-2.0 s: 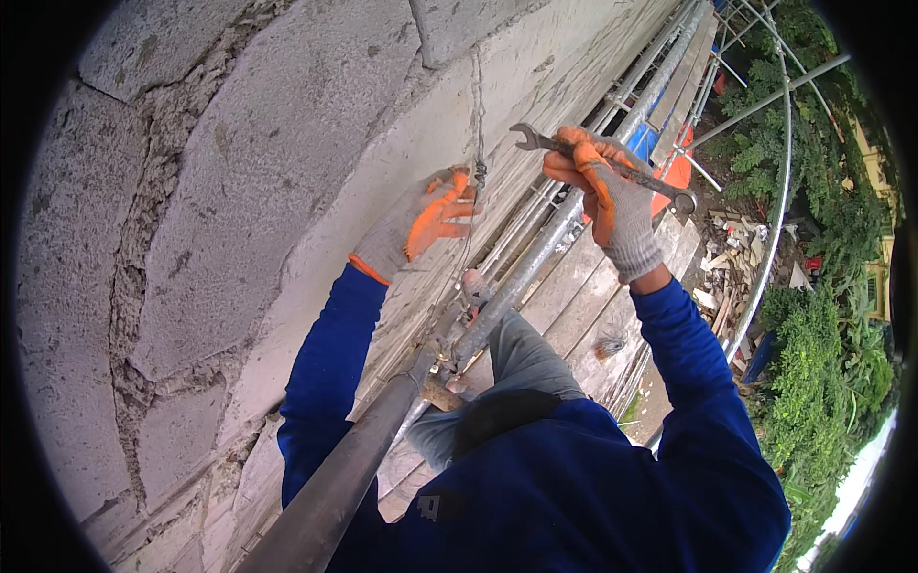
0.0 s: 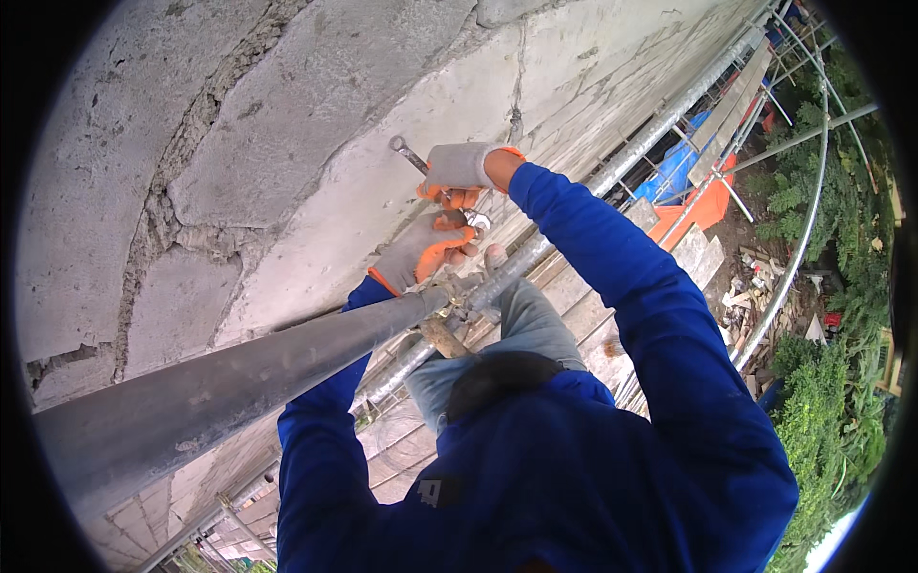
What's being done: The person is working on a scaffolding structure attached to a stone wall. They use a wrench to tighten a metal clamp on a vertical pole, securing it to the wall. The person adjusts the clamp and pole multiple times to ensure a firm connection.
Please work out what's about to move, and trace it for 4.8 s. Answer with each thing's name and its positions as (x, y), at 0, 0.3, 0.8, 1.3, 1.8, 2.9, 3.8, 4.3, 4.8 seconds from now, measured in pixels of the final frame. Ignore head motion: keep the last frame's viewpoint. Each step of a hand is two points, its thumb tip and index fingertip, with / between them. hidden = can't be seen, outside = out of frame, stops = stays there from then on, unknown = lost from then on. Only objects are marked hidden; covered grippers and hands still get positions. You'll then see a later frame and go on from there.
metal combination wrench: (438, 183) (458, 196) (485, 212) (498, 244) (478, 222) (501, 260) (408, 211) (450, 220) (513, 264)
left hand: (468, 227)/(474, 225) (469, 207)/(479, 218) (463, 221)/(476, 235) (450, 211)/(470, 222) (460, 223)/(468, 215) (452, 227)/(466, 204) (440, 207)/(468, 214) (455, 210)/(479, 234) (456, 210)/(476, 218)
right hand: (423, 192)/(444, 198) (450, 197)/(457, 192) (504, 223)/(501, 207) (524, 266)/(524, 254) (499, 229)/(497, 218) (523, 292)/(515, 275) (440, 203)/(439, 204) (448, 226)/(435, 194) (542, 292)/(536, 274)

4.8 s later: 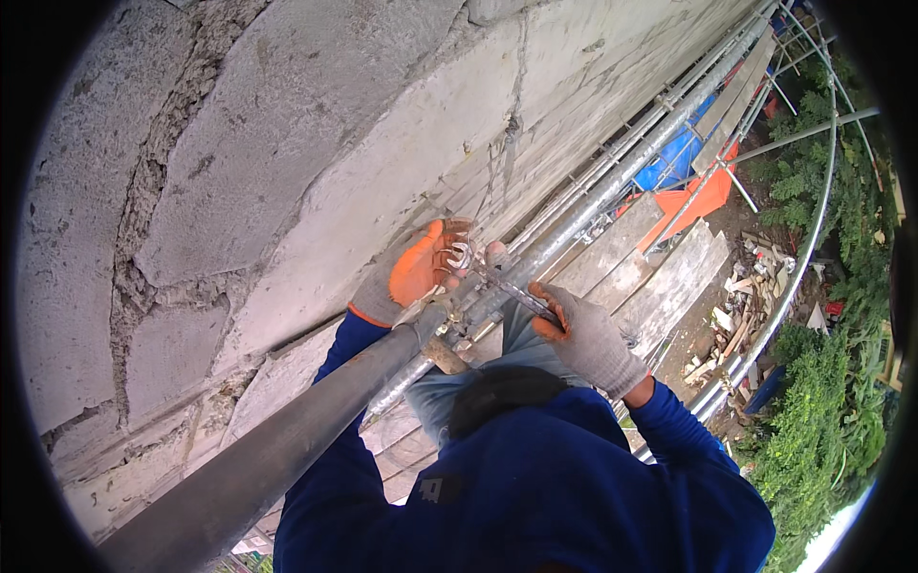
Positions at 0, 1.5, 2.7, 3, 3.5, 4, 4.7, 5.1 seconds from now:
metal combination wrench: (511, 289) (477, 266) (459, 250) (454, 245) (486, 280) (467, 265) (438, 243) (463, 267)
left hand: (448, 233)/(470, 236) (467, 252)/(492, 290) (431, 243)/(457, 243) (459, 230)/(491, 265) (461, 249)/(483, 281) (464, 273)/(454, 226) (450, 228)/(475, 249) (463, 244)/(482, 280)
right hand: (541, 319)/(535, 299) (490, 278)/(488, 264) (384, 268)/(381, 256) (494, 238)/(480, 212) (506, 291)/(506, 276) (442, 328)/(409, 297) (473, 240)/(458, 203) (470, 274)/(466, 256)

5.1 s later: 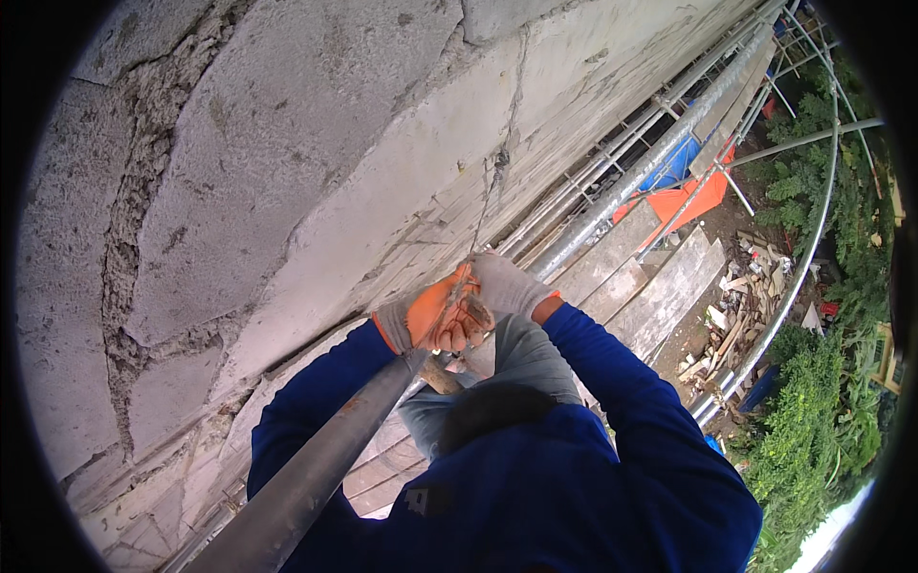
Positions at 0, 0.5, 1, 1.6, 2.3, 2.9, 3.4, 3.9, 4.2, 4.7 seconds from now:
metal combination wrench: (459, 291) (483, 332) (477, 319) (389, 260) (437, 277) (499, 303) (439, 287) (382, 273) (420, 265) (472, 282)
left hand: (459, 270)/(478, 310) (444, 321)/(441, 279) (442, 297)/(432, 253) (428, 262)/(450, 254) (433, 263)/(461, 283) (429, 283)/(441, 265) (455, 298)/(452, 265) (411, 264)/(441, 269) (424, 253)/(452, 280) (420, 267)/(449, 271)
right hand: (466, 295)/(462, 276) (533, 378)/(506, 350) (535, 357)/(502, 336) (501, 259)/(485, 242) (422, 237)/(411, 251) (545, 316)/(546, 315) (331, 317)/(348, 276) (468, 283)/(458, 279) (428, 242)/(411, 256) (507, 270)/(504, 273)

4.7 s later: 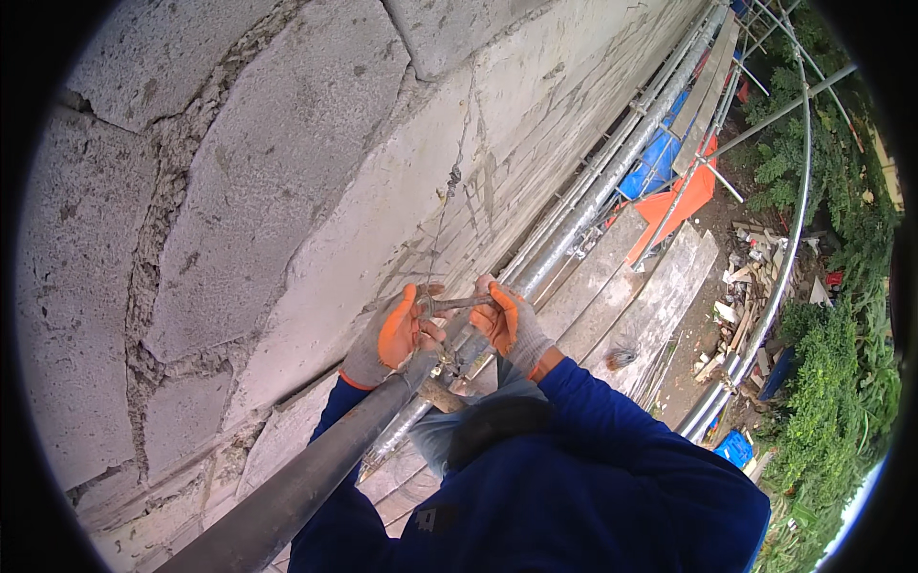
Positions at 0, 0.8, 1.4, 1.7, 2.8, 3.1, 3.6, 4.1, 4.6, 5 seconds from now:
metal combination wrench: (462, 302) (345, 342) (373, 289) (375, 297) (485, 310) (462, 339) (406, 308) (370, 288) (373, 298) (420, 304)
left hand: (408, 291)/(437, 293) (426, 310)/(435, 288) (411, 281)/(446, 287) (410, 286)/(449, 294) (418, 287)/(431, 298) (426, 283)/(442, 282) (395, 292)/(418, 287) (397, 295)/(422, 285) (396, 297)/(423, 293) (409, 296)/(439, 316)
right hand: (493, 286)/(491, 290) (346, 366)/(343, 329) (382, 257)/(365, 285) (335, 271)/(314, 300) (529, 333)/(528, 318) (476, 369)/(484, 340) (328, 320)/(343, 297) (410, 338)/(401, 318) (355, 284)/(322, 302) (418, 278)/(403, 281)

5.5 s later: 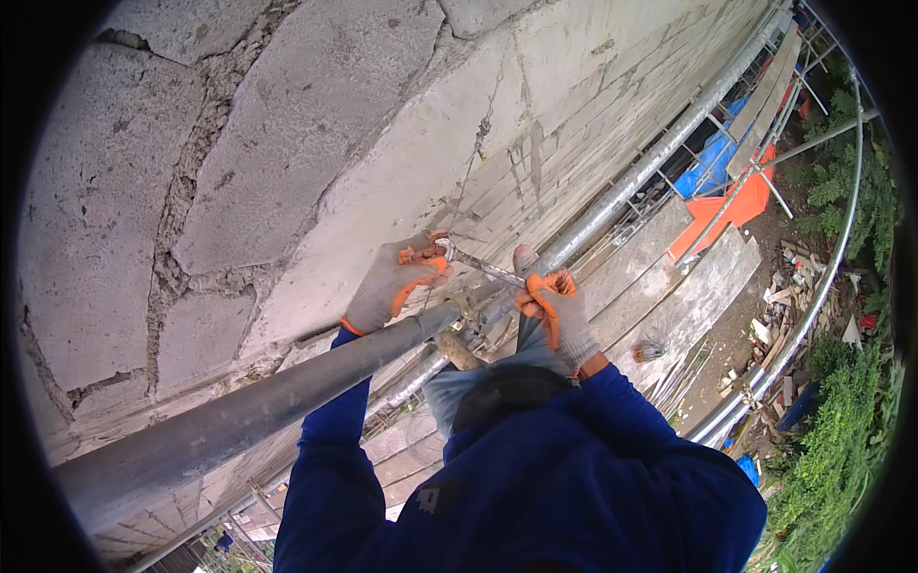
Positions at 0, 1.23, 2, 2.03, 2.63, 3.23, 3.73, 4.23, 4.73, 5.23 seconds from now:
metal combination wrench: (491, 269) (540, 267) (494, 279) (475, 281) (411, 285) (459, 296) (486, 293) (486, 287) (489, 289) (465, 249)
left hand: (440, 266)/(444, 244) (443, 271)/(453, 253) (422, 340)/(409, 310) (426, 338)/(412, 310) (420, 325)/(405, 316) (383, 333)/(349, 315) (377, 335)/(343, 316) (399, 334)/(371, 317) (393, 332)/(372, 318) (444, 342)/(419, 315)
right hand: (537, 275)/(540, 284) (537, 299)/(541, 285) (495, 314)/(488, 299) (481, 318)/(473, 305) (414, 311)/(406, 310) (472, 330)/(456, 314) (497, 318)/(483, 306) (498, 318)/(488, 314) (494, 317)/(485, 299) (480, 270)/(470, 263)

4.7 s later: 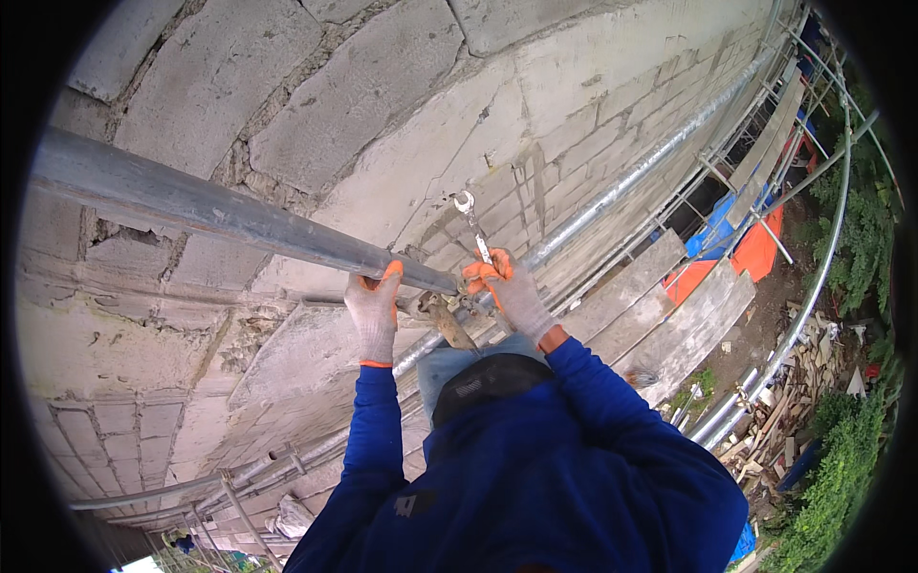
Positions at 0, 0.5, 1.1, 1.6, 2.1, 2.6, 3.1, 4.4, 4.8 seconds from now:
metal combination wrench: (482, 246) (467, 230) (439, 215) (434, 220) (426, 212) (439, 216) (473, 211) (407, 198) (452, 221)
left hand: (396, 270)/(381, 260) (438, 261)/(421, 233) (425, 209)/(421, 192) (422, 211)/(407, 183) (423, 211)/(416, 190) (427, 211)/(423, 199) (440, 213)/(419, 180) (421, 184)/(439, 214) (417, 201)/(419, 194)
right hand: (484, 269)/(478, 258) (478, 248)/(470, 243) (441, 229)/(438, 223) (437, 231)/(434, 221) (418, 229)/(418, 220) (451, 235)/(447, 220) (520, 240)/(506, 211) (393, 224)/(387, 213) (468, 238)/(462, 225)

